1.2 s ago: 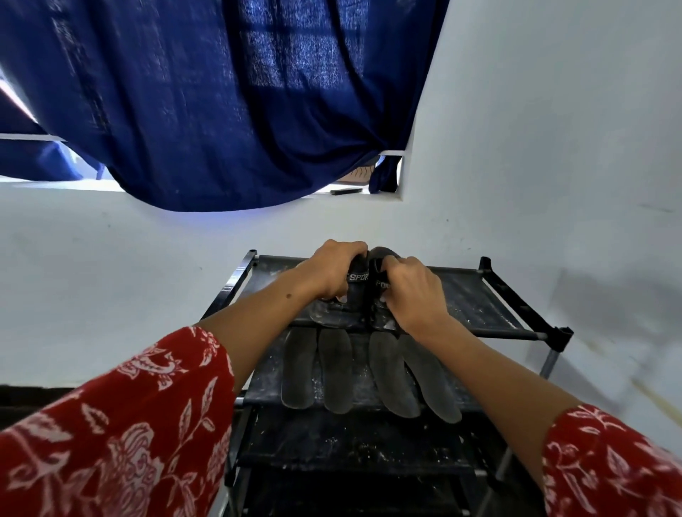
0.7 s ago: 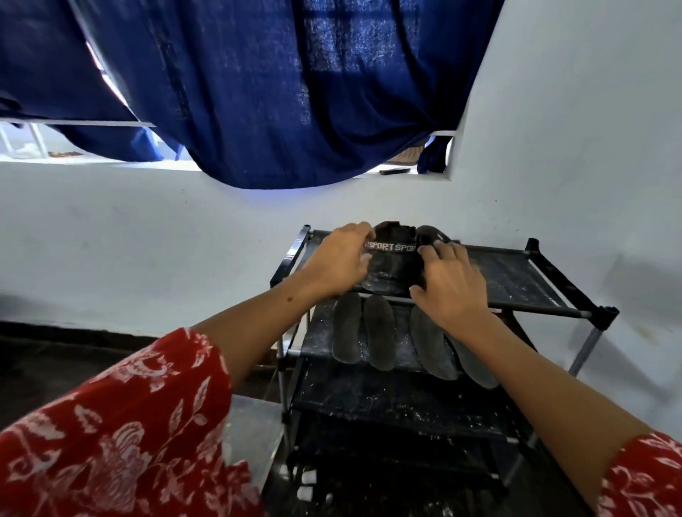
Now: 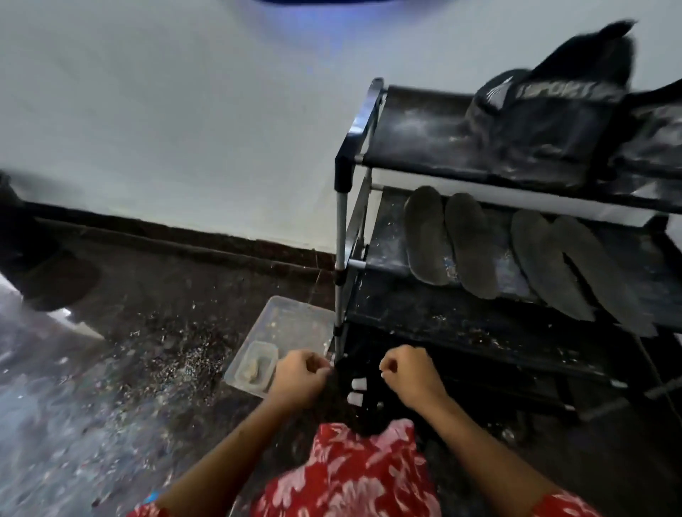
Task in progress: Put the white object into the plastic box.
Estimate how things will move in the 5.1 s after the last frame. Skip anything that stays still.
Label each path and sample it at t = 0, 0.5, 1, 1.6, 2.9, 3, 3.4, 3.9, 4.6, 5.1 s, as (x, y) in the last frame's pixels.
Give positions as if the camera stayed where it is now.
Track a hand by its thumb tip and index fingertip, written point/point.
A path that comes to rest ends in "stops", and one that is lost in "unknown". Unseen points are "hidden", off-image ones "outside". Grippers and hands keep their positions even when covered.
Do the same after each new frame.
small white rounded piece: (359, 384) (359, 384) (359, 383) (314, 368) (293, 372) stops
small white rounded piece: (355, 399) (355, 399) (358, 399) (301, 387) (285, 389) (285, 389) (285, 389) (285, 389) hidden hidden
tiny whitish fragment: (379, 405) (379, 405) hidden hidden hidden hidden (374, 402) (325, 383) (300, 385) (298, 385)
left hand: (327, 371)/(329, 376) (353, 393)/(351, 390) (356, 400)/(357, 389) (303, 392)/(302, 379) (348, 408)/(350, 399) (355, 408)/(359, 401) (367, 408)/(371, 399) (321, 401)/(327, 385) (292, 386)/(293, 381) (295, 382)/(299, 376)
right hand: (386, 369)/(377, 373) (371, 390)/(365, 378) (358, 384)/(356, 377) (313, 375)/(311, 359) (364, 384)/(364, 383) (373, 392)/(373, 388) (376, 407)/(372, 396) (327, 386)/(323, 380) (299, 378)/(297, 377) (295, 377)/(295, 379)

